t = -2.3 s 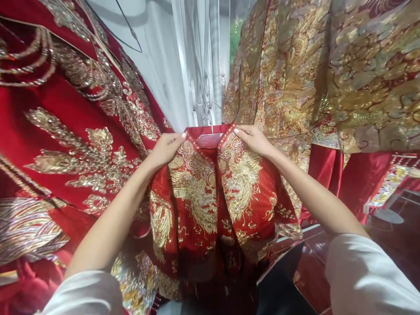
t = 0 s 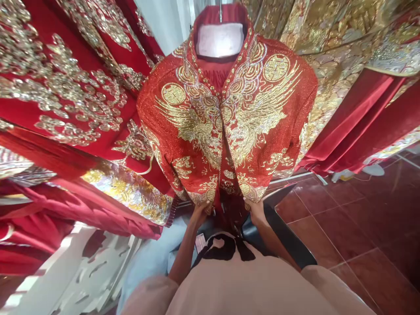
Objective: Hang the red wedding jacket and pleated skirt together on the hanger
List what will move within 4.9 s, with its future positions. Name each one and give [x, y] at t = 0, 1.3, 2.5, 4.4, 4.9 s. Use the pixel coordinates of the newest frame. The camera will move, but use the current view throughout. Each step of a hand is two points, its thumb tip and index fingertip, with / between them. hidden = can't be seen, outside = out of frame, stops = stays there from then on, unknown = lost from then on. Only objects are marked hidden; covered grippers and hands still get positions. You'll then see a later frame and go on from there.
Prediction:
red jacket with gold embroidery: [224, 127] [221, 123] [222, 124] [221, 129] [217, 132]
left hand: [211, 201]/[208, 201] [236, 197]/[230, 193] [230, 198]/[225, 197] [227, 193]/[225, 197] [226, 190]/[220, 188]
right hand: [243, 200]/[247, 198] [236, 201]/[242, 195] [234, 207]/[236, 211] [224, 192]/[225, 193] [217, 129]/[217, 128]

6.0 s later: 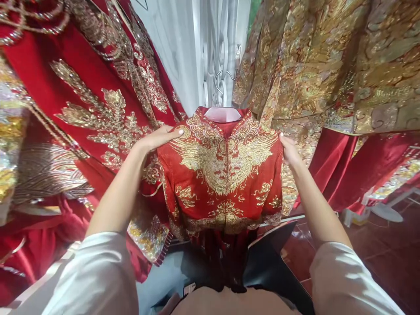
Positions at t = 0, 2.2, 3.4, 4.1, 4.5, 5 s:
red jacket with gold embroidery: [223, 171] [258, 172] [282, 252] [272, 244] stops
red pleated skirt: [223, 247] [223, 247] [223, 247] [217, 178] [219, 180] [223, 186]
right hand: [279, 133]/[273, 140] [274, 137]/[266, 148] [306, 241]/[309, 250] [232, 142]/[227, 139] [235, 139]/[231, 140] [242, 159]/[236, 163]

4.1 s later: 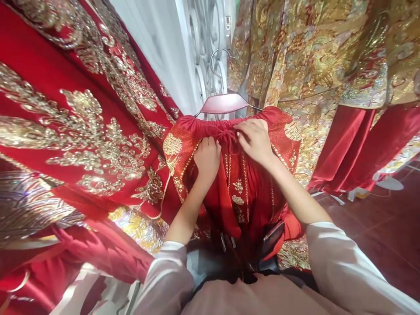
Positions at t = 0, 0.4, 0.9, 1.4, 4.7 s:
red pleated skirt: [230, 179] [227, 180] [232, 183] [234, 183] [236, 198]
left hand: [215, 143]/[212, 144] [219, 205]/[219, 213] [228, 154]/[232, 148] [227, 168]/[230, 166] [164, 157]/[166, 160]
right hand: [239, 135]/[232, 132] [240, 131]/[235, 132] [251, 152]/[245, 158] [288, 261]/[296, 249] [293, 108]/[294, 116]

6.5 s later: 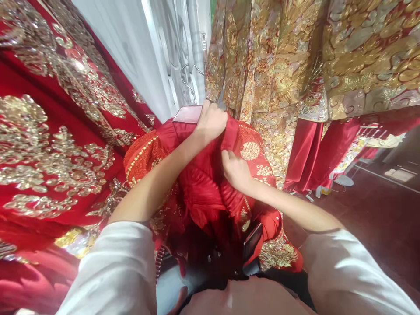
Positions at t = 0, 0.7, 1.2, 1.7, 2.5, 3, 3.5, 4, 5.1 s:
red pleated skirt: [207, 192] [207, 189] [199, 189] [194, 182] [204, 184] [208, 182] [206, 182] [215, 178] [202, 187]
left hand: [223, 119]/[222, 125] [164, 139]/[159, 128] [159, 119]/[165, 136] [143, 128]/[151, 144] [142, 129]/[153, 141] [167, 150]/[168, 128] [172, 113]/[173, 124] [165, 135]/[161, 145] [213, 224]/[214, 223]
right hand: [231, 165]/[220, 160] [230, 134]/[224, 119] [225, 113]/[234, 124] [242, 122]/[251, 137] [241, 120]/[248, 135] [236, 134]/[231, 116] [240, 105]/[242, 123] [228, 189]/[228, 194] [208, 204]/[205, 207]

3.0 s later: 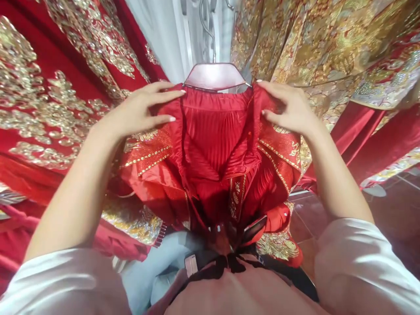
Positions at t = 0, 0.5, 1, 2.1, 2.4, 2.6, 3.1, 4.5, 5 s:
red pleated skirt: [215, 166] [213, 165] [224, 163] [210, 169] [215, 182] [216, 178] [215, 176] [217, 170] [219, 173]
left hand: [173, 122]/[178, 95] [183, 74]/[184, 91] [173, 103]/[169, 116] [216, 207]/[217, 205] [217, 211]/[219, 210] [219, 224]/[218, 222] [217, 224]/[214, 222] [221, 177]/[220, 189] [221, 181]/[221, 193]
right hand: [259, 113]/[257, 88] [273, 72]/[269, 100] [236, 177]/[235, 182] [213, 188]/[209, 190] [223, 147]/[222, 153] [234, 168]/[231, 178] [216, 192]/[216, 201] [225, 186]/[219, 189] [224, 183]/[222, 168]

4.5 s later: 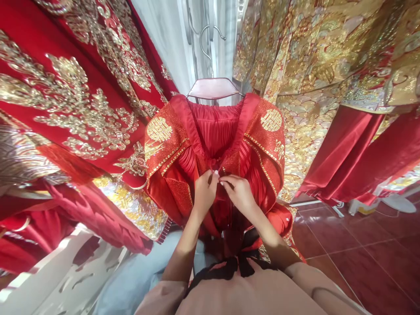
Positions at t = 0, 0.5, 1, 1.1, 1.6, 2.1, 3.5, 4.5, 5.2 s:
left hand: [218, 173]/[217, 183] [218, 176]/[218, 187] [224, 173]/[217, 185] [224, 166]/[217, 176] [165, 113]/[165, 126] [198, 140]/[199, 135] [216, 127]/[210, 133] [198, 125]/[198, 126] [165, 110]/[163, 117]
right hand: [222, 181]/[217, 184] [219, 176]/[219, 163] [240, 165]/[235, 166] [251, 156]/[244, 161] [290, 113]/[291, 113] [235, 129]/[225, 116] [219, 125]/[211, 124] [243, 122]/[246, 126] [277, 107]/[269, 115]

